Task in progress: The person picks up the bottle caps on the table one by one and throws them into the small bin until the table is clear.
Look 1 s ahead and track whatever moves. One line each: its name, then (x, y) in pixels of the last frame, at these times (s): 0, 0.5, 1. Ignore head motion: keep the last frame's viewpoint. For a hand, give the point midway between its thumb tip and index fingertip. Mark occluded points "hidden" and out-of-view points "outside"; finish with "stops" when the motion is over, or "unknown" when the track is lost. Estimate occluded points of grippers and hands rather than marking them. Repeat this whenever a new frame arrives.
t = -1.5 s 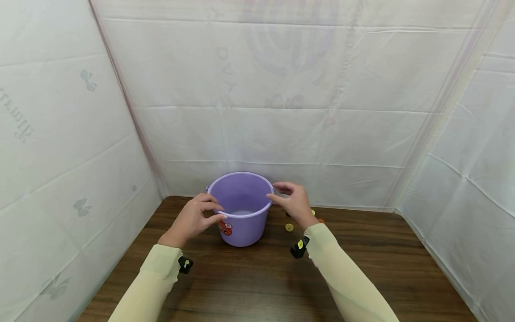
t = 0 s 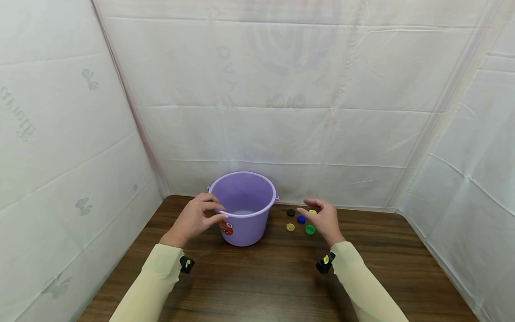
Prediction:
right hand: (294, 206) (300, 213) (303, 219)

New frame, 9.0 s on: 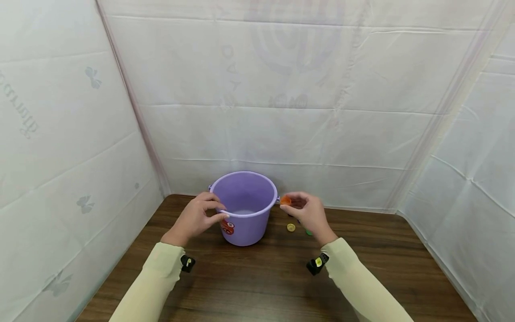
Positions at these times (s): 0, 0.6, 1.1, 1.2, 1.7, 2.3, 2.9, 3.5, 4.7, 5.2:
orange bottle cap: (286, 201) (277, 195) (272, 192) (270, 192) (266, 190) (264, 190) (262, 189) (262, 188) hidden hidden
right hand: (277, 202) (267, 197) (262, 193) (261, 193) (256, 191) (255, 191) (252, 190) (252, 190) (253, 188) (257, 188)

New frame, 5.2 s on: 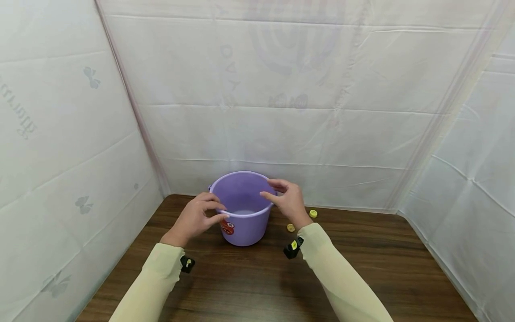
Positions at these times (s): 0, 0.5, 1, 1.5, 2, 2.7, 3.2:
right hand: (257, 188) (266, 193) (274, 201) (282, 206) (289, 211) (297, 218) (303, 223)

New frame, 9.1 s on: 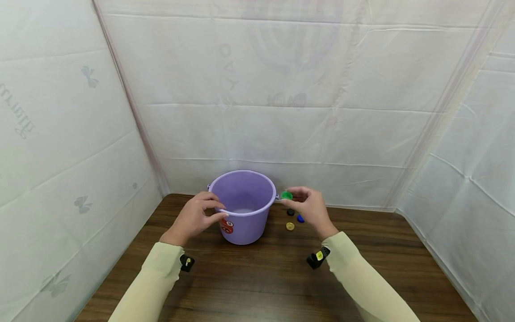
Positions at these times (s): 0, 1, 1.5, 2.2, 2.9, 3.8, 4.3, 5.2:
green bottle cap: (286, 196) (274, 188) (267, 189) (262, 188) (261, 187) hidden hidden hidden
right hand: (277, 197) (264, 190) (257, 190) (252, 189) (250, 188) (254, 185) (266, 185) (280, 196)

